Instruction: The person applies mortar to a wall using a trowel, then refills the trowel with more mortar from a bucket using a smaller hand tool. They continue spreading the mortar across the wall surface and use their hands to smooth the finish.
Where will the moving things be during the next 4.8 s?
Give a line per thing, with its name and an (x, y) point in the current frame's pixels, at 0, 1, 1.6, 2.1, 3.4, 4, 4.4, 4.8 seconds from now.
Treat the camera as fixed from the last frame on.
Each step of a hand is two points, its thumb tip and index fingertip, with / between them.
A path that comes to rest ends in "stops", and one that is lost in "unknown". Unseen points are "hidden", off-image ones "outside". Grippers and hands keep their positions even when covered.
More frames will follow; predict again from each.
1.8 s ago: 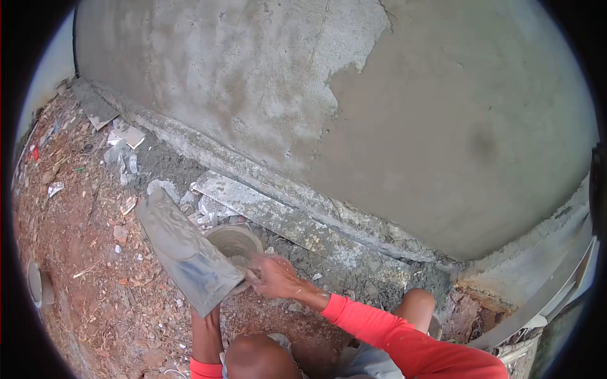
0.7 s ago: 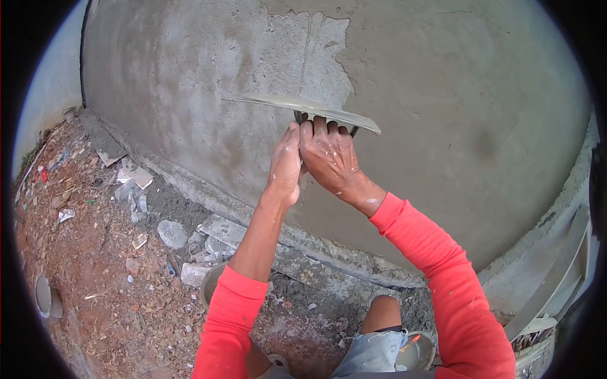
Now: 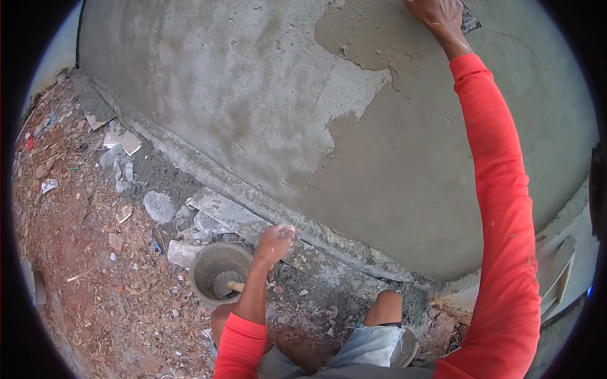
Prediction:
rectangular steel plastering trowel: (446, 8) (389, 45) (397, 41) (419, 50) (457, 43) (499, 56) (489, 59) (491, 38)
left hand: (293, 230)/(292, 233) (279, 227)/(278, 232) (273, 228)/(273, 234) (271, 225)/(271, 231) (264, 223)/(264, 227) (271, 224)/(273, 232) (272, 227)/(271, 234) (270, 228)/(270, 236)
right hand: outside (387, 52)/(407, 55) (392, 49)/(407, 55) (423, 61)/(439, 67) (459, 57)/(475, 66) (499, 53)/(509, 63) (487, 68)/(501, 84) (485, 31)/(496, 41)

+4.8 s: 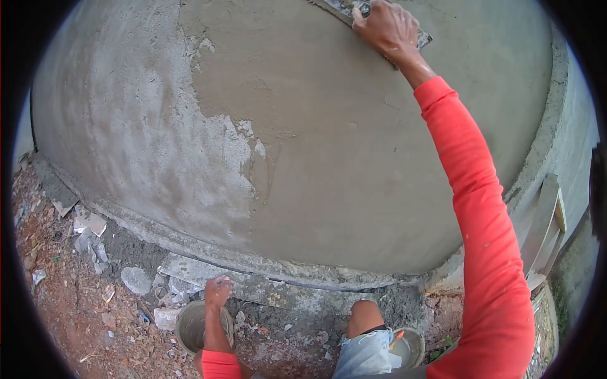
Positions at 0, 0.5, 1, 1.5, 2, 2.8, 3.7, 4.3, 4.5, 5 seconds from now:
rectangular steel plastering trowel: (368, 15) (365, 131) (428, 68) (381, 33) (274, 173) (460, 85) (320, 298) (300, 286) (245, 284) (146, 338)
left hand: (227, 279)/(230, 286) (230, 279)/(232, 284) (232, 278)/(232, 284) (224, 277)/(225, 282) (219, 281)/(221, 287) (221, 278)/(224, 283) (323, 314)/(317, 311) (297, 299)/(292, 297) (240, 285)/(237, 286) (148, 346)/(146, 339)
right hand: (356, 11)/(377, 15) (367, 139)/(386, 144) (429, 50)/(436, 70) (395, 28)/(409, 45) (268, 174)/(285, 180) (460, 65)/(461, 84) (323, 302)/(320, 310) (356, 307)/(354, 319) (359, 302)/(355, 305) (212, 333)/(216, 323)

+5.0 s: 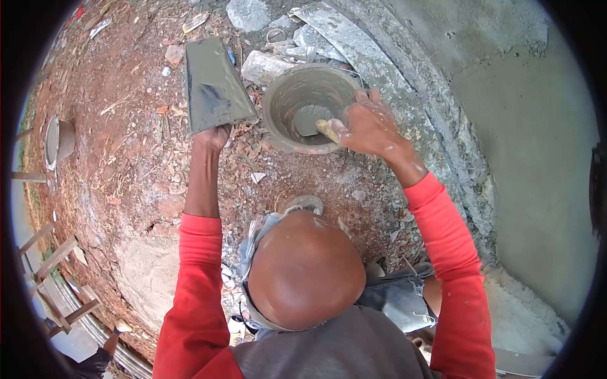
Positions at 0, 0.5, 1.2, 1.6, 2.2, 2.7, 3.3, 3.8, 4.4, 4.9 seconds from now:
rectangular steel plastering trowel: (214, 83) (301, 59) (218, 69) (224, 76) (230, 78) (225, 81) (232, 82) (235, 79) hidden hidden
small wooden-handled trowel: (320, 124) (346, 122) (274, 129) (257, 105) (261, 111) (254, 119) (257, 100) (264, 111) (269, 97) (271, 107)
mortar-coated bucket: (313, 108) (313, 108) (246, 109) (253, 104) (246, 105) (237, 108) (239, 111) (239, 113) stops
left hand: (208, 96)/(213, 85) (287, 54)/(304, 65) (206, 69)/(215, 70) (213, 59)/(219, 60) (212, 53)/(219, 54) (201, 57)/(211, 53) (202, 64)/(215, 58) (200, 57)/(216, 58) (207, 55)/(220, 57) (206, 63)/(222, 65)
right hand: (338, 125)/(353, 115) (363, 137)/(370, 128) (294, 132)/(292, 122) (276, 121)/(274, 111) (275, 120)/(278, 111) (268, 127)/(270, 119) (266, 118)/(269, 108) (279, 134)/(276, 116) (275, 118)/(276, 104) (276, 111)/(280, 100)

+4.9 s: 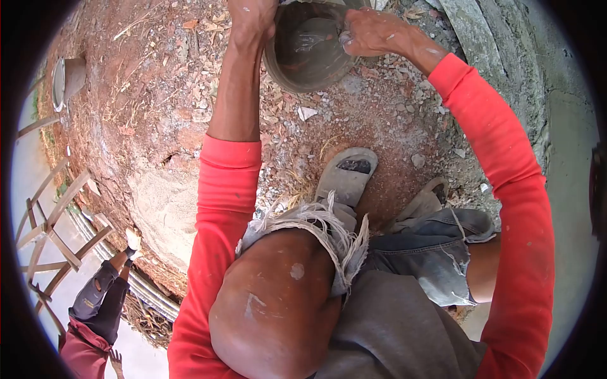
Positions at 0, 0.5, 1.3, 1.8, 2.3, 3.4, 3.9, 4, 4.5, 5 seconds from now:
rectangular steel plastering trowel: hidden hidden (141, 11) (190, 43) (230, 44) (225, 56) (217, 74) (223, 74) (236, 64) (239, 64)
small wooden-handled trowel: (339, 32) (329, 51) (297, 56) (215, 24) (241, 6) (310, 6) (342, 13) (341, 7) (323, 25) (357, 43)
mortar-coated bucket: (314, 40) (314, 30) (225, 20) (225, 20) (225, 20) (225, 20) outside outside (294, 5) (317, 26)
left hand: outside outside (128, 21)/(139, 5) (183, 54)/(197, 30) (220, 47)/(250, 17) (205, 71)/(217, 50) (203, 80)/(214, 59) (208, 82)/(219, 61) (228, 69)/(239, 52) (231, 61)/(242, 48)
right hand: (348, 40)/(355, 27) (335, 42)/(349, 59) (325, 51)/(304, 79) (240, 25)/(247, 58) (264, 82)/(274, 36) (297, 0)/outside (347, 14)/(366, 8) (345, 9)/(368, 8) (325, 18)/(345, 27) (361, 45)/(374, 51)

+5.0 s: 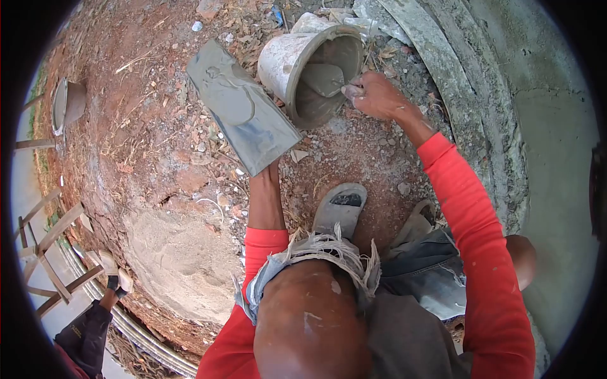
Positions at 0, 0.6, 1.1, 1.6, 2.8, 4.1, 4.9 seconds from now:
rectangular steel plastering trowel: (241, 108) (258, 100) (258, 107) (248, 133) (260, 68) (265, 97) (255, 63)
small wooden-handled trowel: (341, 87) (340, 104) (376, 128) (275, 99) (343, 85) (305, 77) (337, 93)
mortar-coated bucket: (311, 74) (332, 69) (315, 67) (315, 67) (349, 77) (331, 46) (345, 76)
left hand: (235, 105)/(244, 93) (253, 95)/(262, 87) (249, 105)/(258, 100) (237, 141)/(247, 137) (273, 67)/(277, 71) (244, 107)/(258, 93) (259, 61)/(274, 57)
right hand: (345, 89)/(356, 92) (346, 101)/(356, 116) (392, 144)/(385, 142) (302, 119)/(289, 98) (346, 84)/(347, 80) (316, 99)/(315, 74) (346, 118)/(347, 106)

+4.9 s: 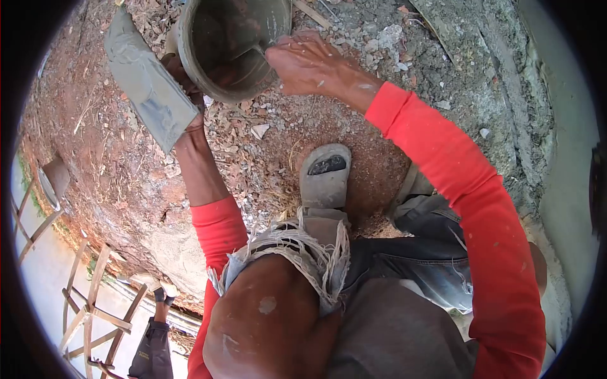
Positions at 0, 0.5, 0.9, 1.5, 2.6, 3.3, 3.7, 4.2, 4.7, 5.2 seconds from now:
rectangular steel plastering trowel: (147, 81) (150, 82) (152, 82) (151, 82) (151, 79) (162, 99) (178, 100) (166, 108) (144, 54) hidden
small wooden-handled trowel: (263, 52) (238, 36) (254, 46) (252, 22) (257, 61) (232, 38) (196, 36) (296, 56) (273, 56) (273, 56)
mortar-coated bucket: (232, 44) (233, 42) (237, 42) (231, 44) (239, 32) (187, 25) stops
left hand: (150, 77)/(164, 61) (151, 75)/(159, 72) (152, 75)/(159, 72) (152, 76)/(164, 65) (159, 78)/(166, 71) (153, 114)/(159, 91) (161, 126)/(169, 97) (154, 132)/(163, 99) (98, 89)/(117, 42) unknown
right hand: (286, 77)/(283, 62) (268, 59)/(266, 50) (279, 69)/(274, 56) (271, 50)/(270, 45) (263, 65)/(268, 69) (254, 91)/(235, 53) (216, 95)/(182, 56) (311, 96)/(298, 64) (354, 95)/(361, 77) unknown

